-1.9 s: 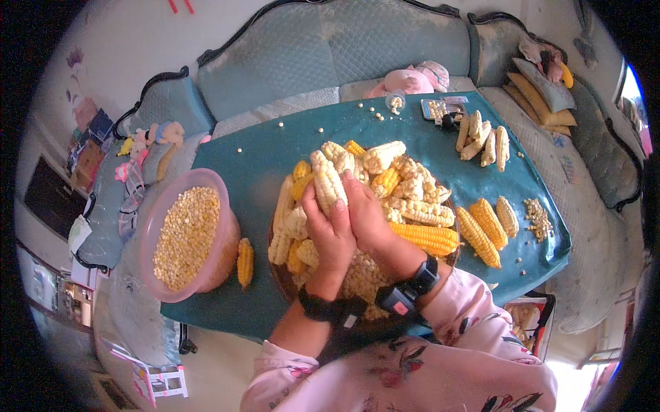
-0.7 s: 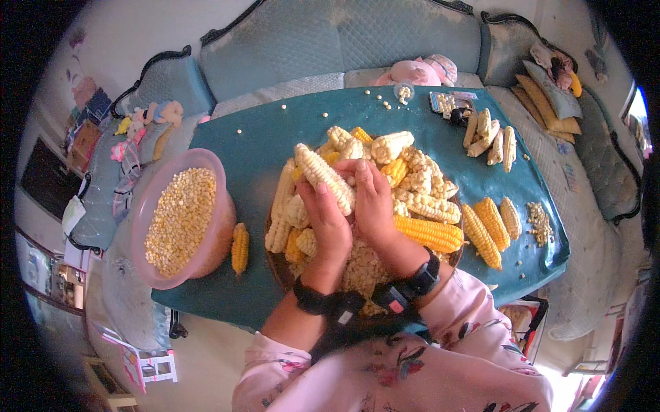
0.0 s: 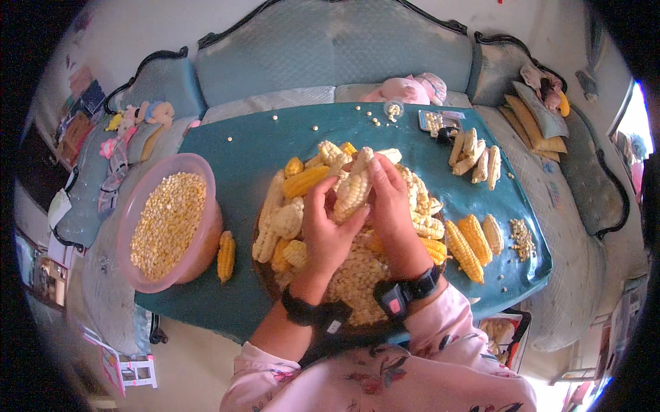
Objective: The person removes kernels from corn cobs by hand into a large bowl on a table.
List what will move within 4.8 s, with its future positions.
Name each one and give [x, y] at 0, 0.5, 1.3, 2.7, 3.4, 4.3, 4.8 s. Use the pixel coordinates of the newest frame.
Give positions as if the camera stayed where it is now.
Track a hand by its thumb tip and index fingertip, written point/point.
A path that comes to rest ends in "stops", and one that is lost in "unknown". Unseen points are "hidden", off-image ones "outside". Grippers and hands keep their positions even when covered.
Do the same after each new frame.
white corn cob: [354, 186] [367, 191] [350, 205] [364, 199] [373, 193] [371, 195] [365, 201]
left hand: [360, 204]/[335, 178] [363, 209]/[357, 184] [328, 195]/[338, 192] [352, 202]/[356, 174] [356, 201]/[365, 202] [361, 205]/[359, 197] [332, 193]/[351, 198]
right hand: [372, 163]/[356, 157] [385, 160]/[364, 158] [362, 173]/[349, 175] [378, 163]/[360, 170] [393, 157]/[373, 158] [395, 163]/[376, 171] [391, 167]/[372, 175]

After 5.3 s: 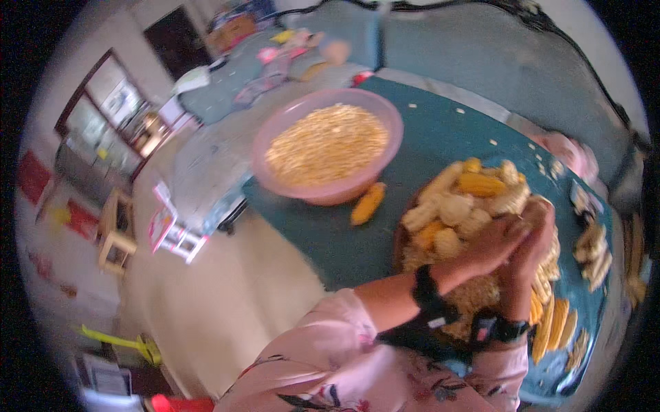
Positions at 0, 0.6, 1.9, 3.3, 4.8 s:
white corn cob: [524, 225] [507, 227] [525, 232] [510, 213] [516, 205]
left hand: [521, 228]/[517, 225] [506, 225]/[509, 217] [511, 207]/[519, 214] [499, 214]/[503, 212] [500, 214]/[508, 197]
right hand: [538, 211]/[530, 198] [525, 211]/[517, 201] [550, 209]/[540, 201] [531, 199]/[514, 199] [516, 201]/[505, 201]

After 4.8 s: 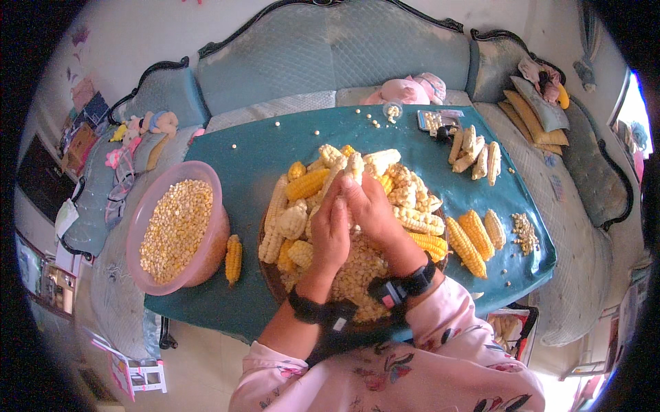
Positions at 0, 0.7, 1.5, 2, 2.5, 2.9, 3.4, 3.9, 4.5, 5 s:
white corn cob: [353, 180] [343, 189] [357, 193] [334, 177] [334, 182] [335, 182] [335, 183] [352, 193] [359, 209] [368, 204]
left hand: [339, 199]/[343, 178] [334, 195]/[338, 175] [342, 196]/[352, 176] [321, 192]/[324, 173] unknown
right hand: [347, 178]/[343, 183] [348, 175]/[343, 179] [371, 165]/[360, 175] [336, 183]/[342, 182] [333, 188]/[342, 192] [336, 188]/[345, 190] [350, 181]/[351, 175] [343, 187]/[352, 189] [375, 166]/[363, 184] [384, 159]/[365, 184]

